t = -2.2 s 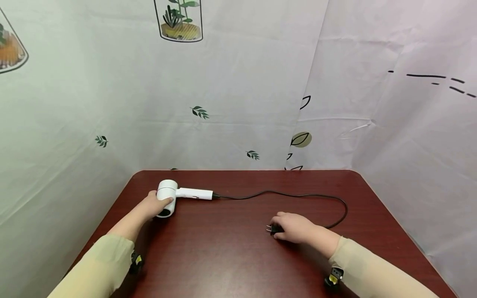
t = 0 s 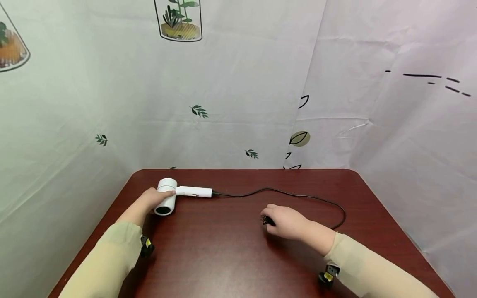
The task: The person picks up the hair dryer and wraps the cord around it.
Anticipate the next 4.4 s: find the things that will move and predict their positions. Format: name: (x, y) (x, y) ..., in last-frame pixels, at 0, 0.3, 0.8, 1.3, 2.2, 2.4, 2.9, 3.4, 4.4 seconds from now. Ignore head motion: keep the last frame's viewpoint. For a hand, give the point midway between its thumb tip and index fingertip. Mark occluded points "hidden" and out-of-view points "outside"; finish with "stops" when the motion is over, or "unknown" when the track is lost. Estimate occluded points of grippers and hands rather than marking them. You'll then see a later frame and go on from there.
white hair dryer with black cord: (175, 193) (176, 193) (181, 187) (194, 191) (216, 199) (218, 201) (227, 208) (231, 212) (230, 219)
left hand: (158, 195) (159, 195) (166, 192) (178, 195) (201, 204) (205, 207) (213, 213) (218, 216) (220, 223)
right hand: (262, 224) (261, 223) (256, 214) (254, 211) (247, 195) (246, 193) (240, 192) (236, 187) (243, 179)

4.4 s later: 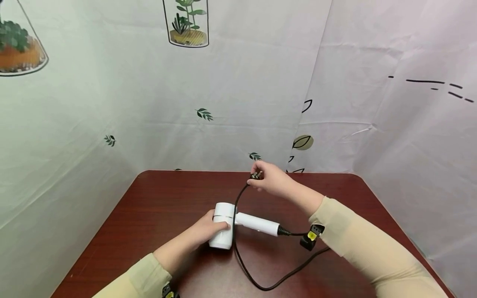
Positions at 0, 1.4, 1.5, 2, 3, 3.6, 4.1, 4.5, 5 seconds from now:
white hair dryer with black cord: (233, 220) (228, 225) (228, 225) (227, 225) (224, 222) (224, 223) (223, 222) stops
left hand: (223, 224) (217, 228) (216, 228) (215, 228) (211, 226) (210, 227) (209, 226) (208, 226) (205, 227)
right hand: (246, 181) (272, 183) (275, 183) (281, 183) (293, 188) (298, 189) (305, 188) (312, 189) (320, 190)

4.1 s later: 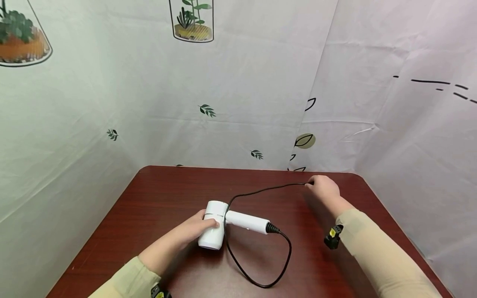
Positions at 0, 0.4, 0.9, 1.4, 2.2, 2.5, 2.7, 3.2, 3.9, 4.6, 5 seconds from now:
white hair dryer with black cord: (224, 219) (223, 219) (221, 219) (218, 218) (213, 216) (210, 214) (209, 212) (205, 208) (200, 203) (199, 200) (199, 198)
left hand: (211, 223) (210, 223) (207, 223) (205, 222) (200, 222) (197, 219) (195, 218) (192, 216) (187, 213) (186, 210) (186, 207)
right hand: (307, 187) (314, 187) (321, 189) (333, 191) (344, 197) (349, 200) (351, 203) (355, 205) (359, 209) (356, 205) (347, 198)

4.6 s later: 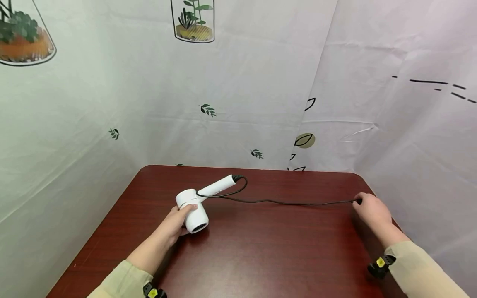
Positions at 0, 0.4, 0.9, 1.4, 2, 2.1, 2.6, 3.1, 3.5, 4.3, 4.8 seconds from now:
white hair dryer with black cord: (200, 199) (200, 197) (203, 195) (206, 196) (210, 198) (211, 198) (215, 199) (217, 201) (220, 203) (225, 209) (225, 213)
left hand: (187, 208) (187, 205) (188, 204) (192, 204) (196, 205) (197, 205) (199, 206) (202, 207) (206, 208) (210, 212) (211, 215)
right hand: (356, 204) (347, 197) (323, 197) (294, 209) (266, 210) (261, 211) (243, 218) (234, 215) (225, 203) (225, 183) (233, 167)

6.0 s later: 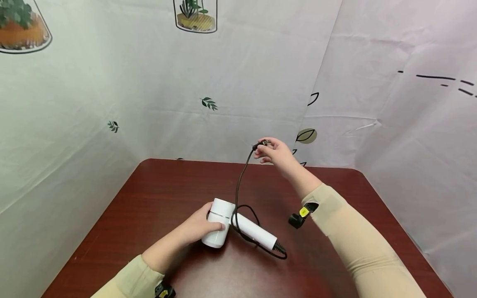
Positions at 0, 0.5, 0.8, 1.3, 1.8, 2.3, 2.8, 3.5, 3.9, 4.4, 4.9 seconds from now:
white hair dryer with black cord: (230, 220) (232, 228) (232, 229) (229, 230) (227, 232) (225, 231) (223, 225) (221, 211) (219, 205) (218, 199) (220, 198)
left hand: (217, 218) (220, 224) (219, 225) (218, 227) (215, 229) (214, 229) (212, 223) (206, 213) (204, 209) (203, 204) (205, 203)
right hand: (255, 143) (267, 140) (277, 140) (290, 141) (298, 144) (307, 150) (312, 160) (310, 171) (304, 181) (299, 197) (288, 218)

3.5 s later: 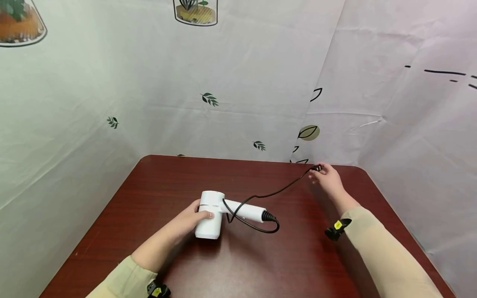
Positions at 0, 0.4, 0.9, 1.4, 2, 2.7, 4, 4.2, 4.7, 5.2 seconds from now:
white hair dryer with black cord: (221, 209) (219, 203) (218, 197) (220, 196) (220, 197) (223, 199) (229, 207) (230, 209) (233, 214) (236, 219)
left hand: (206, 211) (204, 206) (203, 202) (205, 201) (206, 200) (208, 202) (213, 207) (216, 209) (219, 212) (223, 215)
right hand: (312, 169) (306, 179) (301, 195) (289, 217) (270, 229) (250, 216) (245, 169) (245, 165) (243, 160) (248, 158)

